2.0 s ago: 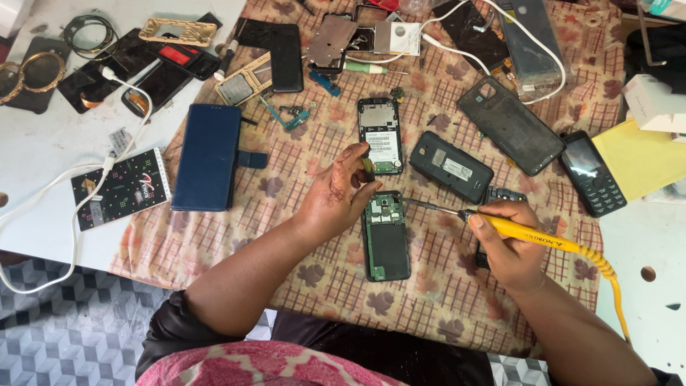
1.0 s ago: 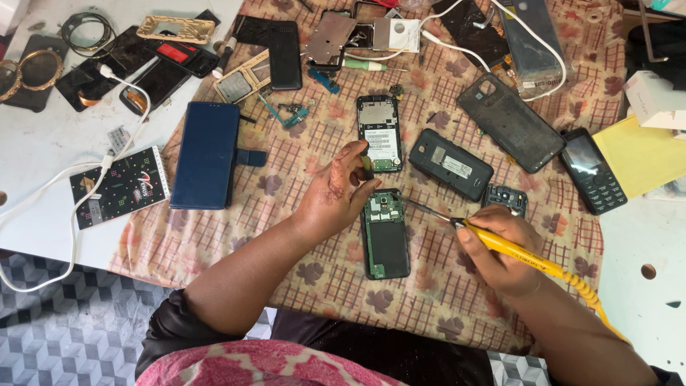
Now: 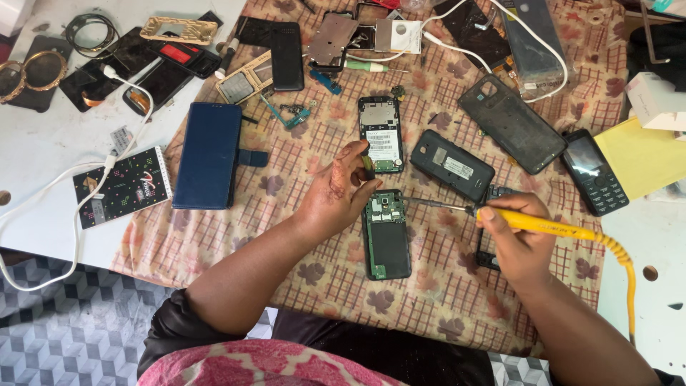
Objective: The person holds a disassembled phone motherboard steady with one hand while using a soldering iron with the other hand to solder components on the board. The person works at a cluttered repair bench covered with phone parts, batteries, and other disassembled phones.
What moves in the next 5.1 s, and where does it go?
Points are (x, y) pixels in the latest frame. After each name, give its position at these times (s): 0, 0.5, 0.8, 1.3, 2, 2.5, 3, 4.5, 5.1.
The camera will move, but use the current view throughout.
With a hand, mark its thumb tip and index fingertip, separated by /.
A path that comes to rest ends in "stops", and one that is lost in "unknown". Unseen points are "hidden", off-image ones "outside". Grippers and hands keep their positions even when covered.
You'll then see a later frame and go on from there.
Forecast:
yellow soldering iron: (525, 222) (518, 230) (517, 230) (513, 237) (533, 213) (537, 204) (535, 204) (511, 252) (530, 229)
right hand: (488, 213)/(494, 207) (480, 222)/(490, 212) (478, 221)/(488, 211) (471, 227)/(482, 216) (498, 204)/(504, 201) (503, 194)/(509, 197) (499, 195)/(505, 197) (472, 232)/(485, 228) (495, 216)/(506, 216)

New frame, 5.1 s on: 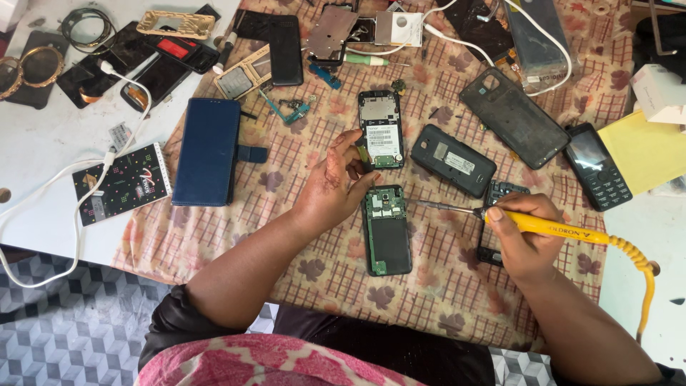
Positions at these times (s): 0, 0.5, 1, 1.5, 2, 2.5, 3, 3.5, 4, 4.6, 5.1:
yellow soldering iron: (532, 224) (527, 226) (524, 229) (521, 232) (532, 221) (528, 220) (527, 221) (532, 218) (530, 216) (526, 221) (520, 234)
right hand: (496, 211)/(507, 211) (490, 214)/(501, 210) (487, 216)/(496, 213) (483, 219)/(496, 214) (497, 210)/(507, 206) (491, 210)/(501, 207) (490, 210)/(501, 208) (495, 208)/(505, 206) (493, 206)/(501, 206) (490, 210)/(500, 207) (482, 221)/(494, 215)

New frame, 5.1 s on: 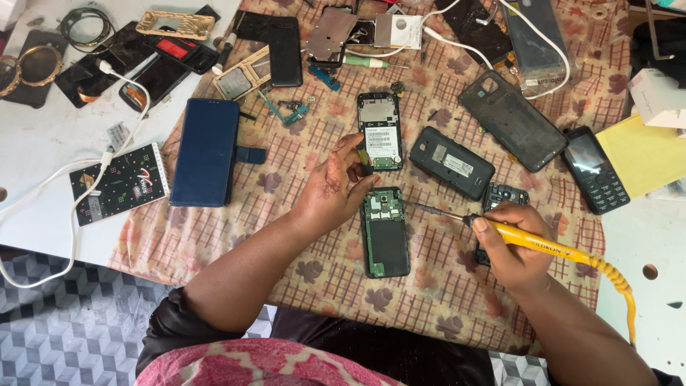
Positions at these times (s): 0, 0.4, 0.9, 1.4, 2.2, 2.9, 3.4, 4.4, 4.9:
yellow soldering iron: (518, 237) (527, 227) (525, 227) (522, 230) (530, 219) (528, 219) (528, 217) (533, 220) (528, 217)
right hand: (481, 223)/(493, 218) (491, 214)/(501, 211) (488, 215)/(499, 212) (485, 216)/(497, 215) (495, 207)/(503, 205) (493, 208)/(501, 206) (493, 207)/(501, 206) (497, 208)/(505, 206) (491, 206)/(499, 204)

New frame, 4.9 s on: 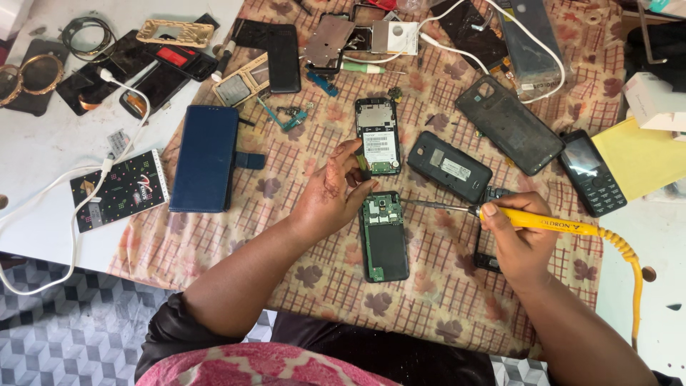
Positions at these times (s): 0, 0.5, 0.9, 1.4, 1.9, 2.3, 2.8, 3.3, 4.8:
yellow soldering iron: (526, 220) (520, 229) (517, 236) (520, 235) stops
right hand: (489, 209)/(497, 208) (483, 216)/(493, 214) stops

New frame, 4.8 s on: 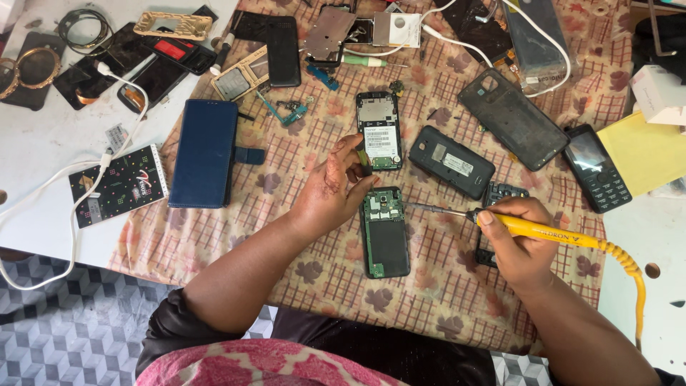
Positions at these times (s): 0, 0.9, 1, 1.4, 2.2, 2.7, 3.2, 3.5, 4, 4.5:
yellow soldering iron: (523, 227) (511, 249) (513, 242) (523, 231) (518, 238) (511, 250) (509, 253) (508, 253) (508, 252) (524, 234)
right hand: (486, 217)/(496, 212) (471, 232)/(484, 226) (475, 227)/(487, 221) (487, 218)/(498, 214) (478, 223)/(489, 219) (470, 231)/(482, 226) (469, 232)/(480, 229) (468, 233)/(481, 227) (468, 233)/(480, 229) (486, 221)/(498, 216)

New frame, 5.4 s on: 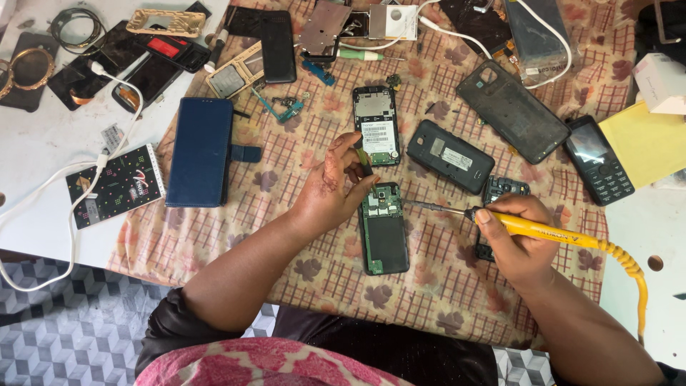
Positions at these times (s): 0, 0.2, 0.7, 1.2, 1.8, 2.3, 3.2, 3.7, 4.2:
yellow soldering iron: (521, 226) (520, 228) (511, 243) (529, 221) (529, 210) (520, 229) (516, 233) (530, 210) (528, 212)
right hand: (484, 214)/(495, 211) (482, 216)/(493, 211) (470, 223)/(483, 220) (491, 209)/(501, 205) (491, 203)/(499, 200) (479, 217)/(489, 212) (477, 223)/(486, 216) (494, 204)/(502, 201) (490, 205)/(499, 202)

